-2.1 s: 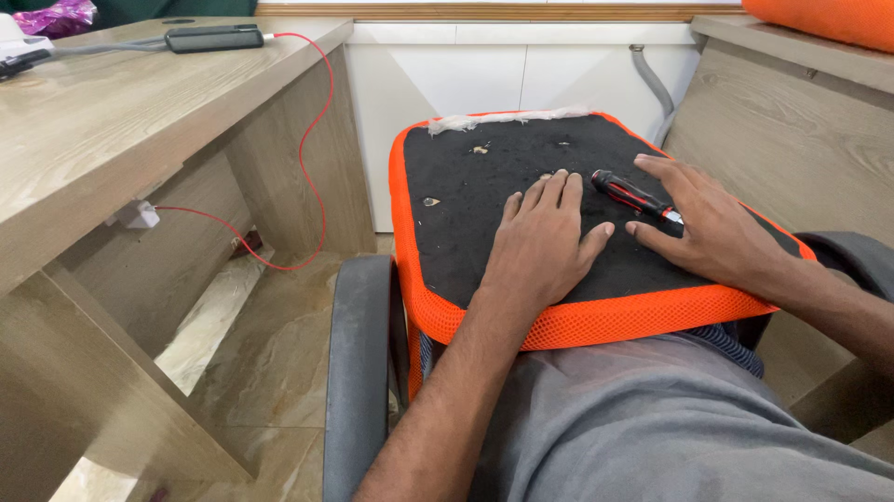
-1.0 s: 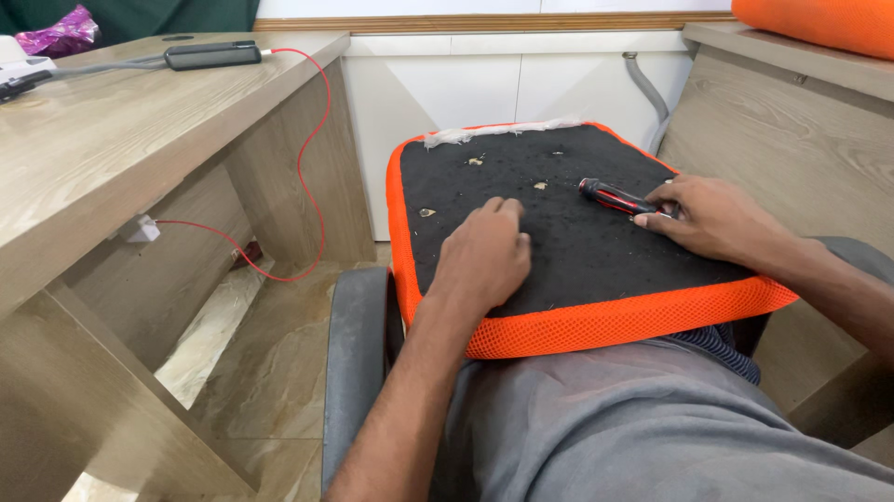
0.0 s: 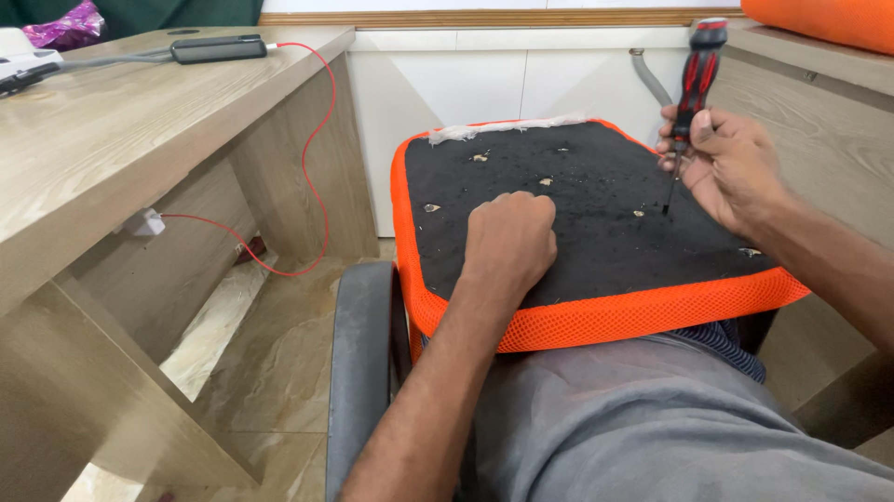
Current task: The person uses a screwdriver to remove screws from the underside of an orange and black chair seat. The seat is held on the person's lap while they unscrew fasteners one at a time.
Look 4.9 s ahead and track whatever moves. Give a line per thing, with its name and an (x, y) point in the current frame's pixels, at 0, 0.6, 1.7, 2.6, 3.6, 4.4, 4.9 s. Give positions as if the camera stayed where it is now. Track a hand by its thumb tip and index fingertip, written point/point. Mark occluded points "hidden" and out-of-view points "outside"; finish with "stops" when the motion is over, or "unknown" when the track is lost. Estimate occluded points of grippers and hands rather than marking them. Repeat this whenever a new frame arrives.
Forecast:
red and black screwdriver: (689, 109) (695, 109) (704, 108) (658, 118) (549, 119) stops
left hand: (537, 226)/(534, 230) (646, 207)/(639, 195) (637, 207)/(641, 191) (523, 169)/(520, 164) (522, 216)/(519, 208) stops
right hand: (697, 108)/(664, 114) (696, 115)/(672, 116) (698, 123)/(681, 119) (627, 130)/(640, 110) (539, 132)/(522, 133) (543, 141)/(523, 155) (545, 137)/(533, 144)

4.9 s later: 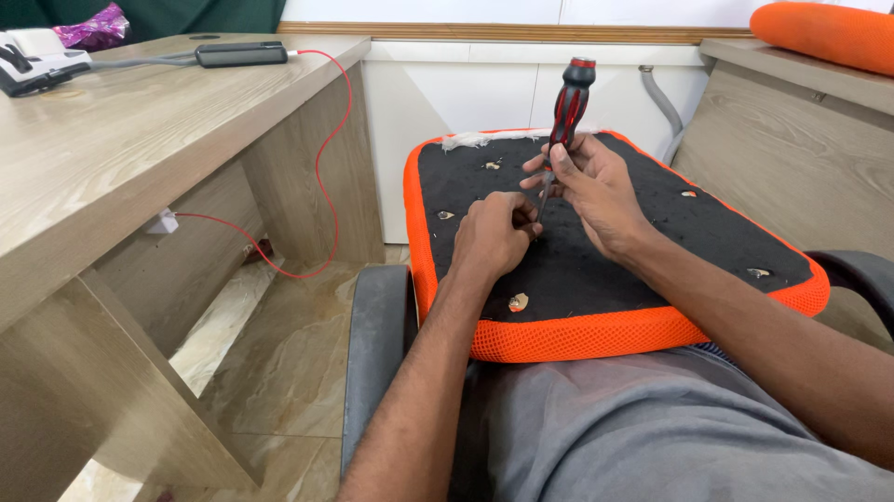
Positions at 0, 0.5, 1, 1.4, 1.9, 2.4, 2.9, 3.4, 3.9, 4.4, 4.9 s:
left hand: (536, 230)/(531, 220) (530, 228)/(537, 219) (540, 229)/(536, 224) (541, 221)/(534, 222) (543, 219)/(535, 220) (541, 214)/(533, 217) (533, 208)/(535, 207) (536, 214)/(535, 212) stops
right hand: (558, 148)/(546, 155) (545, 169)/(539, 152) (558, 156)/(537, 149) (566, 154)/(536, 150) (537, 188)/(538, 164) (533, 190)/(537, 168) (539, 186)/(540, 167) (542, 190)/(535, 167) (542, 185)/(538, 173) stops

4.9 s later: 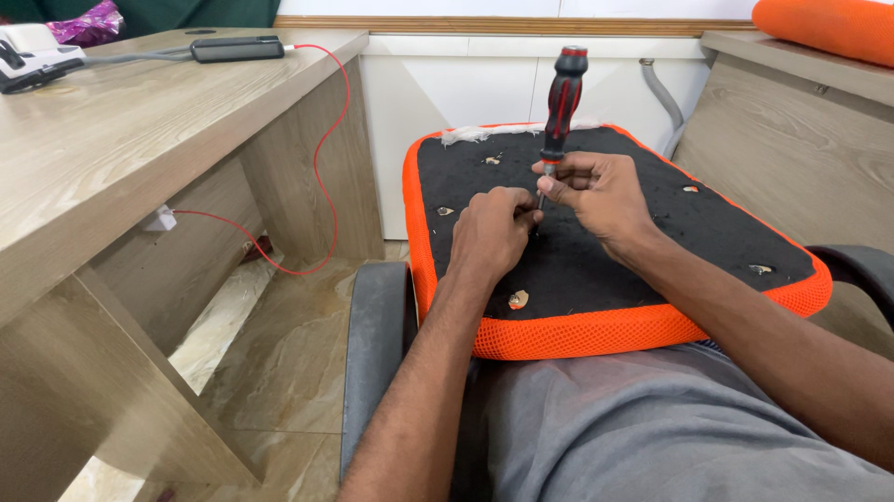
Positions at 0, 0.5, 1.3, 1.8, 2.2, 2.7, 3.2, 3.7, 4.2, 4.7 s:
left hand: (540, 213)/(534, 214) (535, 214)/(532, 216) (542, 214)/(537, 212) (543, 213)/(534, 212) (546, 213)/(537, 208) (548, 205)/(544, 195) (554, 210)/(542, 202) (556, 206)/(540, 203) (552, 202)/(546, 195) (552, 198)/(554, 193)
right hand: (540, 185)/(538, 168) (535, 187)/(535, 172) (542, 174)/(530, 173) (558, 150)/(549, 143) (557, 145)/(544, 141) (554, 146)/(548, 128) (556, 145)/(547, 129) (553, 150)/(544, 145) (557, 150)/(539, 143) (555, 151)/(534, 144)

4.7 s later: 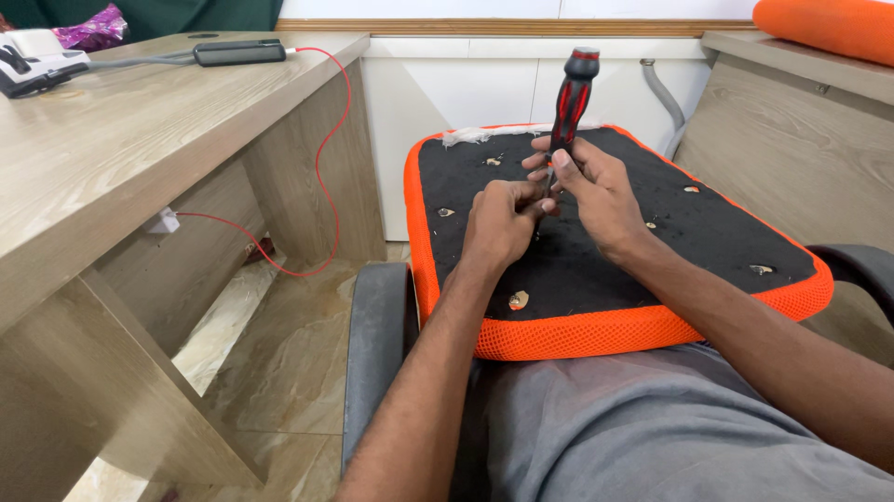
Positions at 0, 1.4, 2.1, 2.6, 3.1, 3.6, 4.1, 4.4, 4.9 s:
right hand: (557, 153)/(536, 146) (559, 153)/(536, 149) (559, 152)/(541, 147) (549, 162)/(554, 147) (562, 148)/(546, 146) (558, 147)/(544, 146) (556, 154)/(546, 147) (542, 168)/(542, 150) (545, 164)/(548, 148)

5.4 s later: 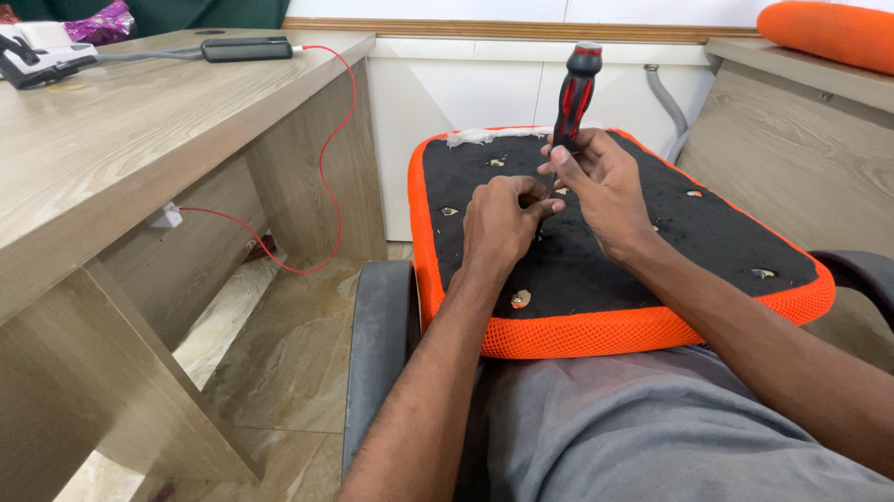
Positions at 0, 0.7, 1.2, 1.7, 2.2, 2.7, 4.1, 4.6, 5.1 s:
right hand: (559, 150)/(553, 143) (562, 147)/(549, 142) (578, 140)/(550, 140) (567, 144)/(556, 145) (566, 145)/(548, 138) (559, 154)/(549, 133) (557, 152)/(547, 136) (569, 137)/(554, 128) (578, 139)/(560, 122)

